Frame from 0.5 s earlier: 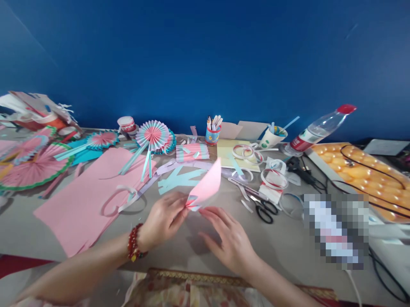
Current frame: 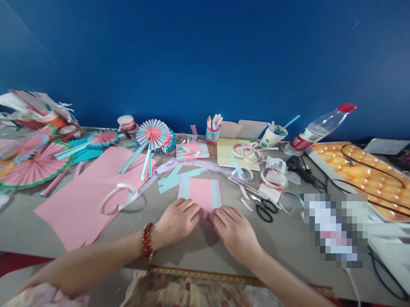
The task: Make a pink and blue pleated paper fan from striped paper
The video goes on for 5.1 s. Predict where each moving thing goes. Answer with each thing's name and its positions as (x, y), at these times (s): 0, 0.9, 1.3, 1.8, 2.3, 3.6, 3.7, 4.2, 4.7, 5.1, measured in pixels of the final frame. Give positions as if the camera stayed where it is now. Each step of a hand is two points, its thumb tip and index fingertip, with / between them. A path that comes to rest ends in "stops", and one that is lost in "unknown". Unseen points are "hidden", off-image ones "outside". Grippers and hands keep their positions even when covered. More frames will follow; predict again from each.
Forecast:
left hand: (197, 215)/(196, 217) (189, 211)/(187, 214) (188, 206)/(187, 211) (186, 208)/(185, 214) (186, 210)/(184, 216) stops
right hand: (214, 220)/(212, 223) (213, 217)/(210, 220) (210, 210)/(209, 212) (210, 210)/(209, 213) (210, 211)/(209, 213) (217, 214)/(216, 215) (217, 214)/(215, 216) (224, 213)/(225, 219) stops

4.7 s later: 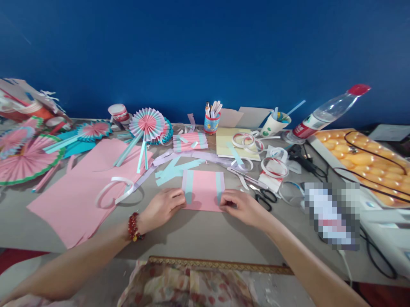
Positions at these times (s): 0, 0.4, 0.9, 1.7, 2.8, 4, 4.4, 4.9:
left hand: (186, 202)/(182, 209) (186, 202)/(182, 209) (184, 202)/(184, 208) (171, 211)/(185, 209) (195, 235)/(195, 192) (182, 205)/(187, 202) (188, 200)/(185, 203) (185, 193)/(182, 196)
right hand: (224, 205)/(227, 211) (224, 205)/(227, 211) (226, 207)/(220, 210) (240, 217)/(221, 210) (202, 212)/(204, 209) (218, 208)/(212, 208) (212, 204)/(207, 206) (204, 194)/(205, 196)

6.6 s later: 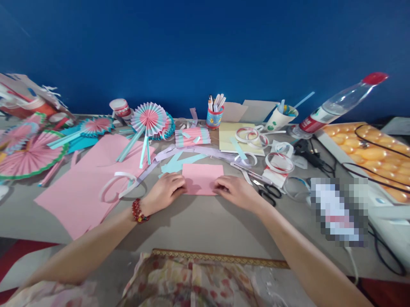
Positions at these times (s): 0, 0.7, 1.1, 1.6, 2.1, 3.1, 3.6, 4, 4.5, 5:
left hand: (188, 188)/(183, 191) (188, 188)/(183, 192) (188, 188)/(183, 192) (188, 188)/(183, 191) (187, 188)/(183, 192) (185, 194)/(204, 192) (187, 202)/(201, 196) (175, 212)/(189, 195) (178, 221)/(188, 195) (169, 195)/(175, 198)
right hand: (217, 189)/(217, 192) (217, 190)/(220, 194) (225, 190)/(227, 195) (225, 191)/(227, 195) (225, 190)/(226, 194) (224, 195)/(212, 194) (225, 206)/(215, 199) (235, 213)/(218, 198) (234, 207)/(220, 198) (221, 195)/(217, 194)

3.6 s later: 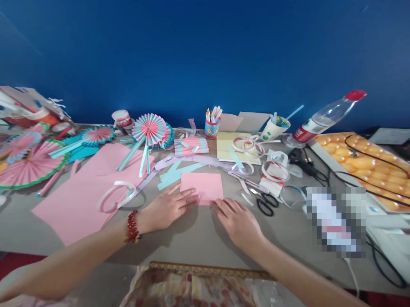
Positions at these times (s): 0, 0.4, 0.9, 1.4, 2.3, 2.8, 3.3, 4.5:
pink paper sheet with blue stripes: (201, 188) (202, 189) (201, 189) (203, 185) (203, 177) (208, 190) (204, 197) (201, 192)
left hand: (185, 212)/(200, 205) (174, 222)/(187, 205) (176, 231)/(186, 204) (167, 204)/(174, 207) (198, 201)/(202, 198) (191, 198)/(196, 197) (194, 211)/(195, 211) (192, 205)/(191, 208)
right hand: (224, 216)/(214, 208) (233, 222)/(217, 207) (233, 217)/(218, 207) (219, 204)/(216, 202) (214, 215)/(203, 203) (230, 196)/(223, 186) (229, 191)/(218, 184) (217, 207)/(217, 208)

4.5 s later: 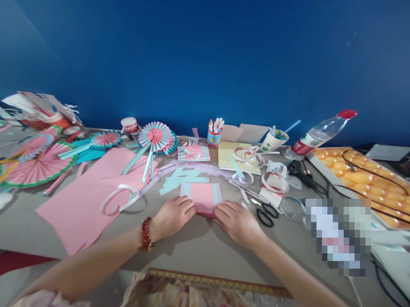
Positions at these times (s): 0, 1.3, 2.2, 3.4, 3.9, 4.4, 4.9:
left hand: (193, 212)/(191, 215) (186, 203)/(184, 207) (185, 205)/(183, 210) stops
right hand: (217, 216)/(217, 217) (214, 205)/(215, 207) (214, 206)/(216, 208) (216, 206)/(220, 210) stops

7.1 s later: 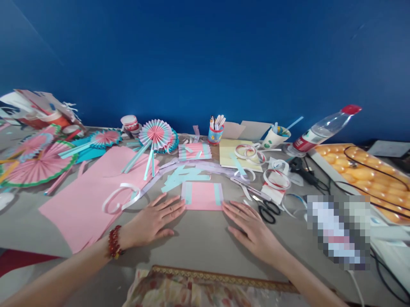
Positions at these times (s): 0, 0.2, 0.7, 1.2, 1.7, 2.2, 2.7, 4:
left hand: (175, 232)/(187, 208) (175, 229)/(187, 207) (190, 225)/(196, 203) (197, 199)/(203, 195) (191, 208)/(193, 211) (193, 204)/(194, 207) (195, 201)/(192, 204) (195, 202)/(189, 205)
right hand: (233, 225)/(224, 207) (227, 211)/(221, 197) (208, 212)/(210, 204) (221, 210)/(220, 202) (223, 215)/(217, 214) (220, 210)/(217, 212) (219, 204)/(217, 207) (218, 205)/(218, 207)

